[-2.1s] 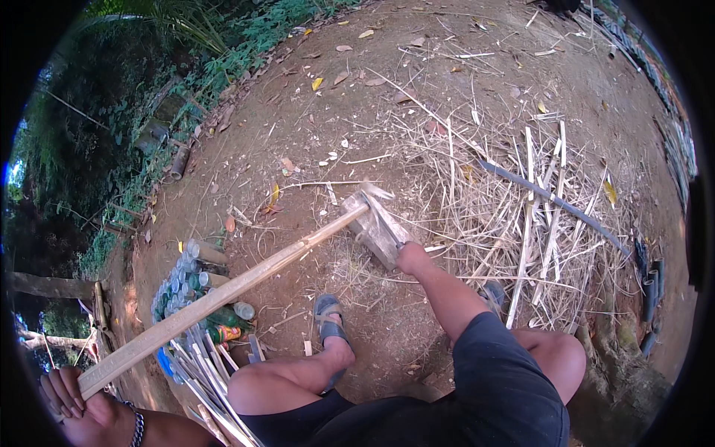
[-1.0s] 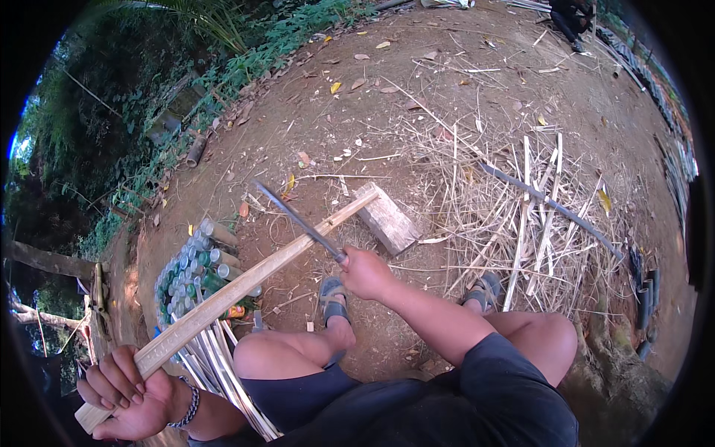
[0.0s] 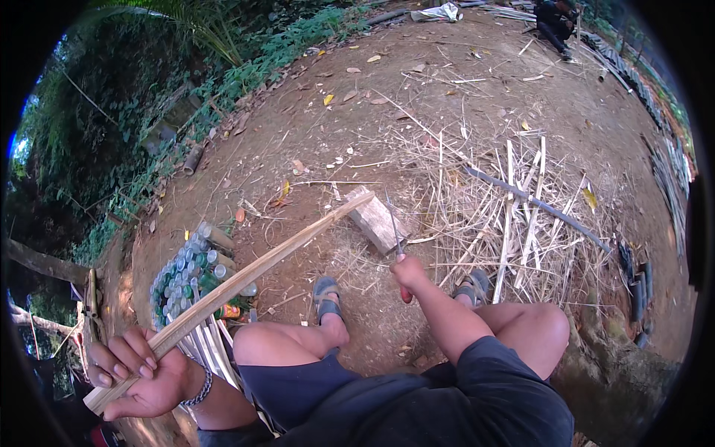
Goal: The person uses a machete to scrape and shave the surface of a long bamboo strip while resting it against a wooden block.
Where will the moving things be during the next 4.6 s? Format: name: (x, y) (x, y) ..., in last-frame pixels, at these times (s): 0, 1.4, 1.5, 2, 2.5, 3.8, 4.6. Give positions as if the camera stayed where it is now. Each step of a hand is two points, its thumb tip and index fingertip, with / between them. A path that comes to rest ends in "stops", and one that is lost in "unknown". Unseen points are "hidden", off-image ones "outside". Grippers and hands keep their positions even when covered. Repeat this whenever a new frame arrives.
machete with reddish handle: (398, 240) (370, 221) (376, 216) (387, 226) (318, 235) (301, 277) (316, 243)
long bamboo strip, pale inside with grey skin: (235, 285) (263, 263) (264, 258) (259, 255) (240, 288) (262, 345) (263, 286)
left hand: (114, 420)/(114, 376) (85, 403)/(117, 379) (76, 393)/(108, 374) (65, 368)/(95, 351) (101, 403)/(127, 376) outside/(184, 442) (99, 414)/(132, 396)
right hand: (396, 264)/(402, 262) (376, 253)/(378, 248) (377, 247)/(381, 244) (384, 248)/(387, 249) (344, 281)/(347, 273) (352, 316)/(352, 304) (360, 273)/(361, 262)

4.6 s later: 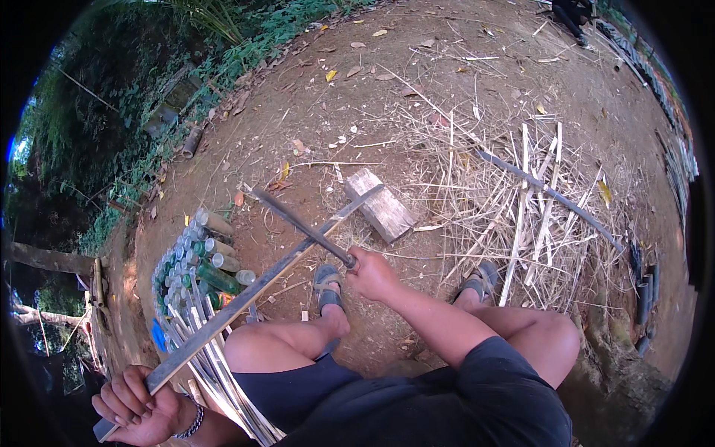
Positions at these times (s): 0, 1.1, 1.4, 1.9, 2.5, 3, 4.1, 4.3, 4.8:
machete with reddish handle: (313, 234) (370, 208) (405, 218) (483, 208) (329, 239) (270, 269) (352, 203) (338, 199) (418, 205)
long bamboo strip, pale inside with grey skin: (248, 295) (227, 273) (220, 262) (187, 297) (198, 337) (218, 360) (236, 281) (232, 265) (240, 248)
left hand: (98, 437)/(123, 420) (80, 388)/(98, 371) (80, 368)/(91, 347) (77, 388)/(83, 359) (85, 422)/(101, 388) outside/(138, 432) (82, 414)/(104, 399) (64, 384)/(87, 373) (59, 343)/(80, 334)
right hand: (360, 266)/(362, 253) (385, 235)/(391, 237) (393, 235)/(395, 237) (469, 235)/(474, 234) (359, 286)/(364, 274) (329, 314)/(328, 300) (377, 239)/(379, 235) (370, 235)/(373, 228) (427, 233)/(430, 229)

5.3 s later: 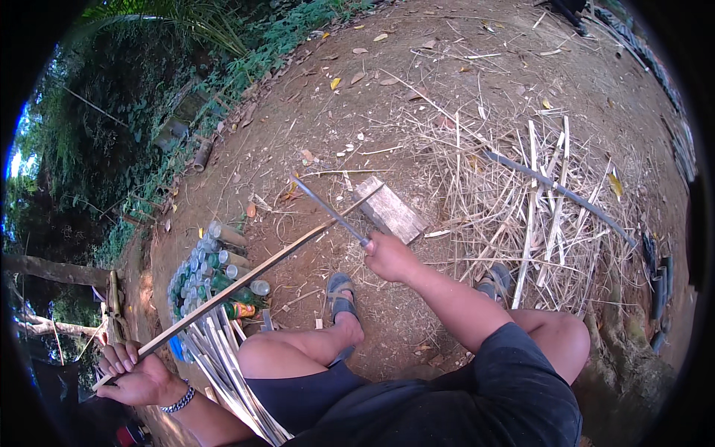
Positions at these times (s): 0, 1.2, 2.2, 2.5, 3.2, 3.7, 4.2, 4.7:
machete with reddish handle: (338, 218) (393, 220) (383, 216) (367, 223) (454, 249) (307, 248) (357, 221) (327, 243)
long bamboo strip, pale inside with grey skin: (244, 282) (253, 278) (251, 279) (248, 282) (260, 285) (246, 304) (258, 292) (259, 286)
left hand: (96, 392)/(116, 375) (91, 390)/(114, 372) (99, 381)/(119, 363) (99, 383)/(119, 366) (147, 370)/(157, 357) (136, 396)/(149, 381) (119, 394)/(136, 383) (106, 385)/(123, 373)
right hand: (370, 254)/(372, 247) (408, 243)/(410, 240) (406, 241)/(409, 238) (399, 244)/(401, 239) (445, 267)/(450, 268) (353, 278)/(356, 271) (385, 247)/(388, 243) (372, 257)/(373, 249)

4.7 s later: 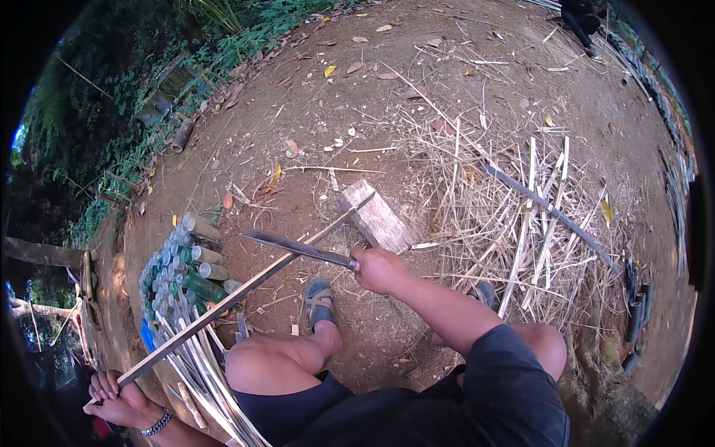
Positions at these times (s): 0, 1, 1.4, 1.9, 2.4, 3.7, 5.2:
machete with reddish handle: (311, 251) (416, 226) (394, 209) (353, 210) (358, 203) (465, 234) (507, 217)
long bamboo strip, pale inside with grey skin: (235, 297) (231, 289) (236, 281) (238, 284) (239, 282) (242, 313) (209, 378)
left hand: (84, 408)/(99, 397) (90, 394)/(102, 382) (98, 374)/(111, 369) (99, 377)/(113, 372) (100, 378)/(115, 373) (158, 401)/(162, 387) (210, 400)/(219, 399)
right hand: (359, 271)/(360, 261) (418, 247)/(422, 247) (396, 241)/(406, 230) (383, 232)/(385, 224) (388, 222)/(388, 218) (451, 264)/(451, 265) (515, 253)/(527, 243)

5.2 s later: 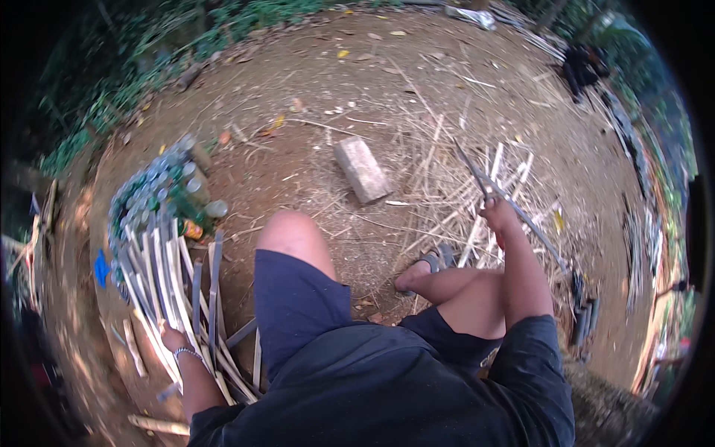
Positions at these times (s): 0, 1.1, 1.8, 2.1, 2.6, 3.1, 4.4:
machete with reddish handle: (477, 181) (495, 278) (592, 232) (627, 205) (610, 177) (619, 266) (477, 197)
long bamboo strip, pale inside with dark brown skin: (514, 199) (514, 199) (552, 216) (572, 211) (529, 176) (319, 95) (238, 117)
left hand: (164, 320)/(173, 322) (374, 204)/(375, 195) (409, 213)/(410, 204) (510, 208)/(512, 194) (559, 175)/(552, 171) outside (59, 93)/(84, 59)
right hand: (481, 209)/(490, 206) (474, 279)/(473, 285) (565, 236)/(569, 238) (602, 221)/(606, 217) (586, 210)/(588, 225) (589, 285)/(590, 285) (453, 240)/(459, 240)

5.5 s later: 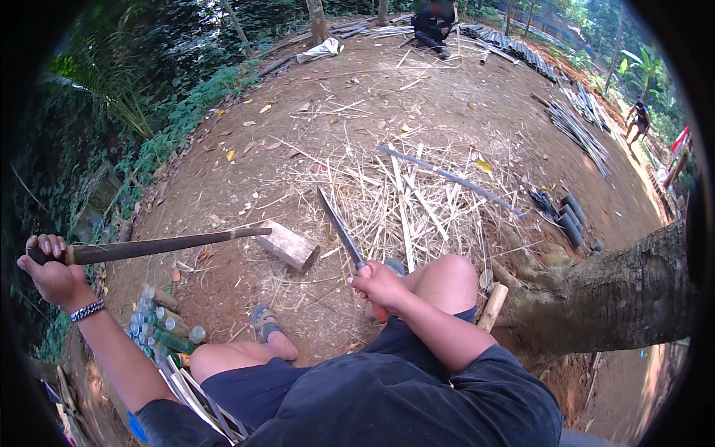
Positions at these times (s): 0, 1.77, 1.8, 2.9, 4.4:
machete with reddish handle: (347, 241) (163, 309) (162, 312) (231, 261) (271, 240)
long bamboo strip, pale inside with dark brown skin: (162, 245) (173, 307) (172, 310) (178, 300) (177, 292)
left hand: (24, 257)/(39, 238) (71, 400)/(83, 380) (74, 406)/(85, 385) (69, 395)/(85, 381) (44, 359)/(60, 355)
right hand: (350, 281)/(362, 279) (224, 323)/(224, 317) (222, 326)/(222, 320) (266, 278)/(268, 275) (287, 256)/(290, 254)

